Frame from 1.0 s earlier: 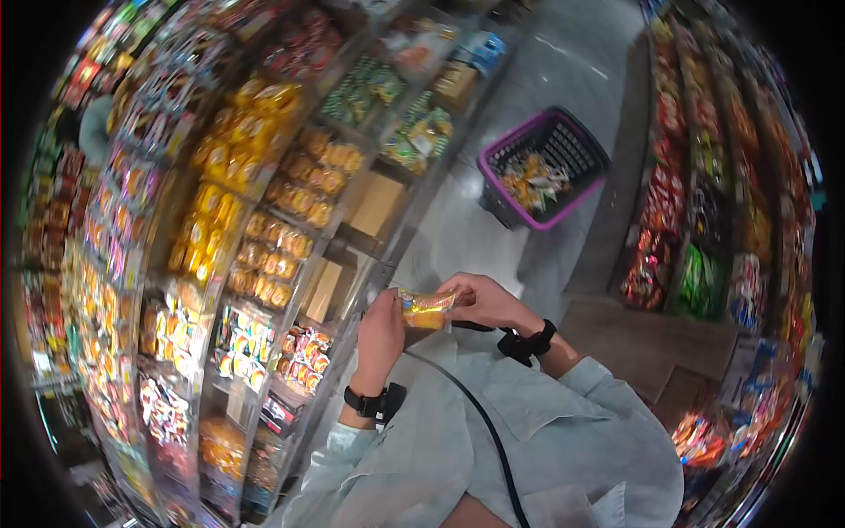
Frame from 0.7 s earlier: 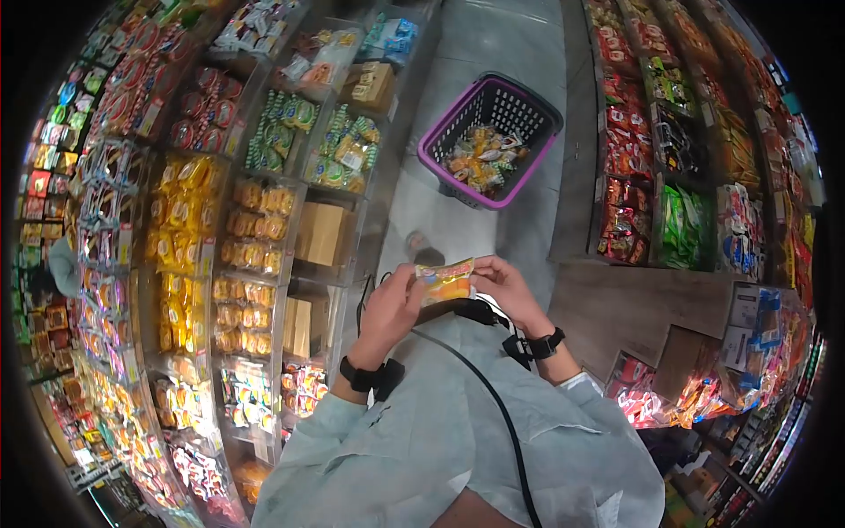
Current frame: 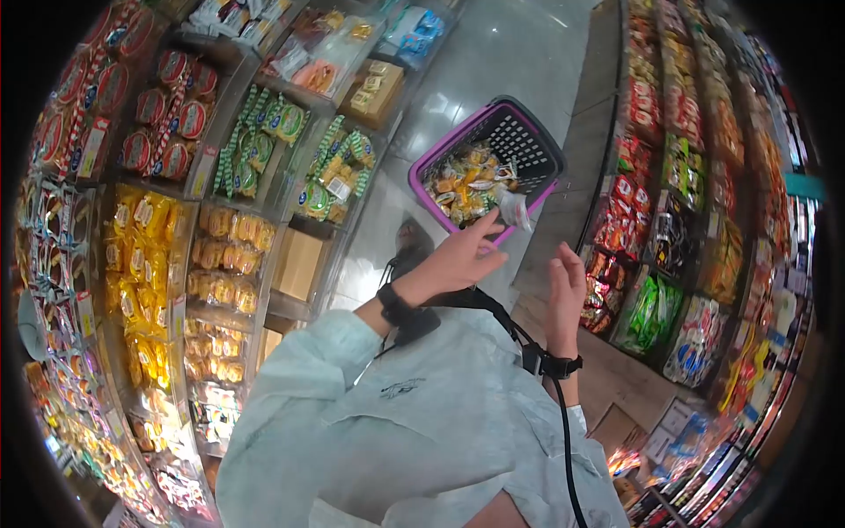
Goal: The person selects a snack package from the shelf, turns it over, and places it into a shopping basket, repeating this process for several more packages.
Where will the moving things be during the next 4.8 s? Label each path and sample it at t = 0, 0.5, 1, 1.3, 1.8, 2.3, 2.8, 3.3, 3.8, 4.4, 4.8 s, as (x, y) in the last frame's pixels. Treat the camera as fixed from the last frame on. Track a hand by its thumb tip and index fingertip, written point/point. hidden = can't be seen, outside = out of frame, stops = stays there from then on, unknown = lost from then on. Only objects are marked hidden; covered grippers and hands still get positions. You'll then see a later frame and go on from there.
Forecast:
green-and-white striped pastry packet: (337, 181) (337, 181) (337, 181) (337, 181) (337, 181) (337, 181) (337, 181) (337, 181) (343, 185) (343, 189) (362, 224)
left hand: (501, 255)/(498, 224) (434, 226)/(427, 213) (380, 343)/(376, 338) (398, 386)/(402, 383) (335, 314)/(338, 313) (320, 341)/(325, 343) (290, 343)/(295, 341) (290, 296)/(290, 295) (290, 270)/(291, 270) (286, 268)/(285, 265) (309, 302)/(301, 288)
right hand: (555, 263)/(557, 250) (567, 234)/(563, 229) (572, 239)/(571, 242) (556, 281)/(556, 283) (534, 256)/(531, 258) (484, 250)/(485, 252) (412, 185)/(417, 189) (342, 173)/(343, 155) (343, 172)/(347, 169) (336, 186)/(345, 179) (347, 232)/(351, 226)

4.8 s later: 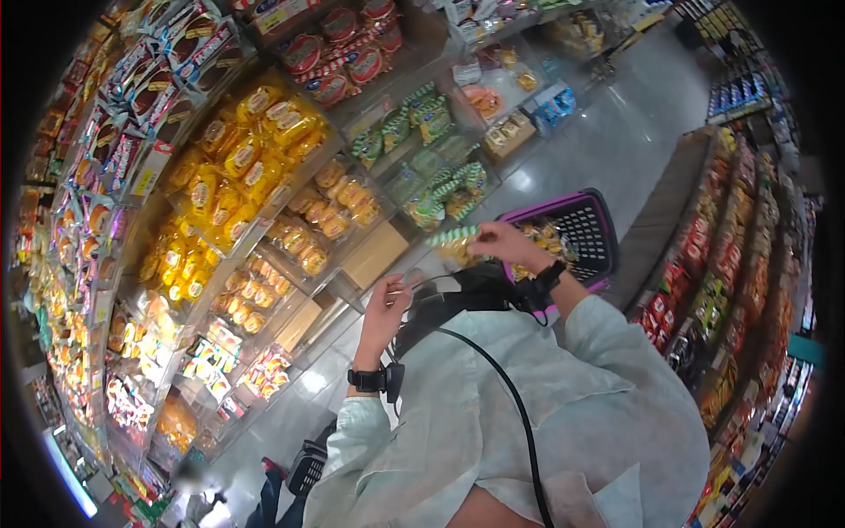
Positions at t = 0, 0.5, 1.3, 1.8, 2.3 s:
green-and-white striped pastry packet: (456, 246) (444, 298) (518, 316) (560, 268) (560, 268)
left hand: (407, 294)/(401, 277) (472, 330)/(465, 305) (599, 360)/(589, 337) (573, 356)/(569, 349) (422, 320)/(422, 322)
right hand: (471, 249)/(473, 245) (500, 325)/(503, 308) (609, 352)/(603, 348) (615, 352)/(609, 348) (610, 345)/(606, 343)

